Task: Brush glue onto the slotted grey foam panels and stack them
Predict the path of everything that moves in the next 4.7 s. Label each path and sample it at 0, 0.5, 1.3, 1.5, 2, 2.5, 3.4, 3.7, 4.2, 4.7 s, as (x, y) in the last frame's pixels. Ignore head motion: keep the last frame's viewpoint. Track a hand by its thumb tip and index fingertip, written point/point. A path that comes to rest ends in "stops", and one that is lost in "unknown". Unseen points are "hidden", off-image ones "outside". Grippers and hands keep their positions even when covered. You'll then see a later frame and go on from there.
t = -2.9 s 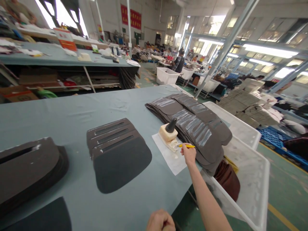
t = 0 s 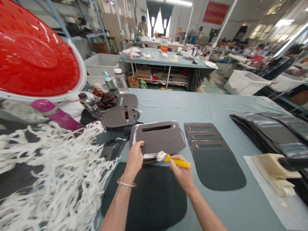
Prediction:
yellow-handled glue brush: (173, 160) (148, 135) (190, 128) (191, 134) (200, 138) (234, 158) (252, 164) (249, 164) stops
slotted grey foam panel: (159, 140) (159, 140) (159, 140) (156, 142) (157, 141) (194, 167) (213, 170) stops
left hand: (138, 147)/(144, 142) (147, 148)/(148, 144) (149, 145)/(150, 142) (160, 141)/(161, 139) (184, 135)/(182, 134) (213, 163)/(206, 154) (208, 167)/(199, 163) (209, 167)/(202, 160) (205, 166)/(200, 160) (205, 166)/(200, 160)
right hand: (173, 161)/(171, 161) (151, 135)/(150, 134) (189, 127)/(188, 127) (189, 133)/(187, 131) (197, 138)/(192, 136) (232, 157)/(227, 156) (245, 166)/(245, 164) (243, 165)/(243, 164) stops

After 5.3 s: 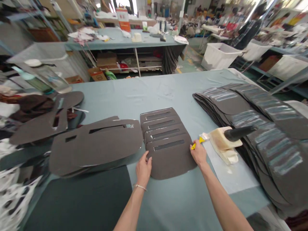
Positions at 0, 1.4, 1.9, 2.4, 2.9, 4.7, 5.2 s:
yellow-handled glue brush: (198, 142) (197, 139) (131, 128) (123, 166) (142, 172) (258, 170) (209, 165)
slotted grey foam panel: (171, 156) (172, 155) (169, 150) stops
slotted grey foam panel: (108, 142) (108, 142) (101, 140) (94, 141) stops
dark green fabric panel: (82, 202) (82, 202) (82, 202) (81, 214) (101, 207) (171, 166) (171, 166)
left hand: (150, 158)/(148, 152) (145, 159)/(141, 154) (96, 154)/(105, 155) (43, 221)/(24, 229) (81, 211)/(78, 209) unknown
right hand: (191, 145)/(194, 143) (190, 144)/(190, 140) (122, 138)/(123, 133) (115, 177)/(117, 173) (138, 187)/(132, 182) (257, 170)/(252, 167) unknown

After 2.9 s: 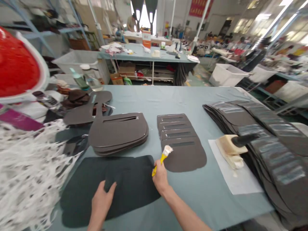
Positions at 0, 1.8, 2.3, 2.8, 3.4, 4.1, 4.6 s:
yellow-handled glue brush: (162, 160) (261, 171) (220, 156) (170, 138) (99, 125) (115, 111) (146, 133)
dark green fabric panel: (125, 184) (183, 163) stops
right hand: (158, 171)/(154, 166) (260, 170)/(256, 169) unknown

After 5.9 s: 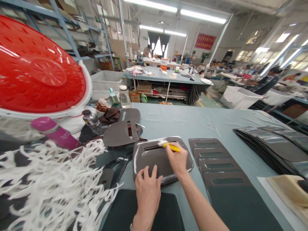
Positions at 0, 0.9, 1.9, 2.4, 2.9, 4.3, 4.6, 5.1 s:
yellow-handled glue brush: (169, 146) (200, 149) (197, 139) (203, 152) (200, 155) (256, 188) (292, 215) (288, 211)
slotted grey foam panel: (161, 160) (161, 161) (158, 163) (158, 162) (160, 161) (235, 208) outside (266, 229)
left hand: (157, 177)/(155, 167) (162, 167)/(160, 166) (179, 151)/(182, 150) (179, 151)/(181, 150) (182, 151)/(181, 152) (236, 215)/(223, 201) outside/(228, 227) (240, 228)/(223, 210)
right hand: (169, 147)/(168, 146) (201, 149)/(199, 147) (197, 137)/(194, 138) (201, 154)/(197, 152) (197, 155)/(192, 154) (258, 194)/(258, 191) (285, 216)/(283, 212) (282, 215)/(280, 211)

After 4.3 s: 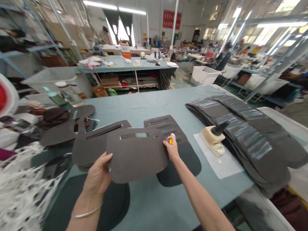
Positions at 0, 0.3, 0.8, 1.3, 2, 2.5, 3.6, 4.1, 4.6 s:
yellow-handled glue brush: (171, 139) (198, 149) (201, 149) (200, 150) (200, 149) (199, 149) (200, 150) (152, 172) (193, 161)
slotted grey foam panel: (137, 154) (173, 167) (175, 166) (176, 165) (175, 166) (176, 165) (177, 163) (176, 155) (176, 155)
dark green fabric panel: (87, 204) (87, 204) (87, 204) (87, 204) (87, 204) (87, 204) (94, 203) (130, 202) (171, 184)
left hand: (115, 155)/(116, 151) (156, 168)/(151, 170) (162, 168)/(155, 162) (160, 168)/(157, 162) (160, 168)/(157, 162) (160, 168)/(157, 162) (123, 191)/(119, 190) (128, 198)/(124, 194) (151, 188)/(145, 181)
right hand: (170, 143)/(173, 141) (194, 152)/(194, 150) (197, 152)/(197, 150) (196, 152)/(197, 150) (196, 152)/(197, 150) (196, 152)/(196, 150) (194, 153)/(194, 153) (149, 182)/(148, 179) (191, 171)/(187, 165)

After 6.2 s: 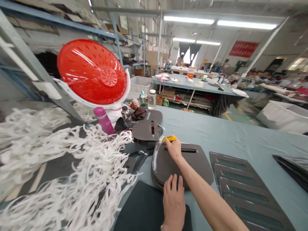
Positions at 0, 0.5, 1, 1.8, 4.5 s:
yellow-handled glue brush: (168, 139) (214, 147) (230, 188) (175, 156) (257, 206)
left hand: (179, 191)/(182, 178) (181, 189)/(184, 178) (179, 181)/(179, 173) (174, 177)/(173, 168) unknown
right hand: (165, 142)/(164, 142) (215, 147)/(213, 147) (225, 186)/(223, 188) (178, 158)/(177, 156) (258, 201)/(245, 198)

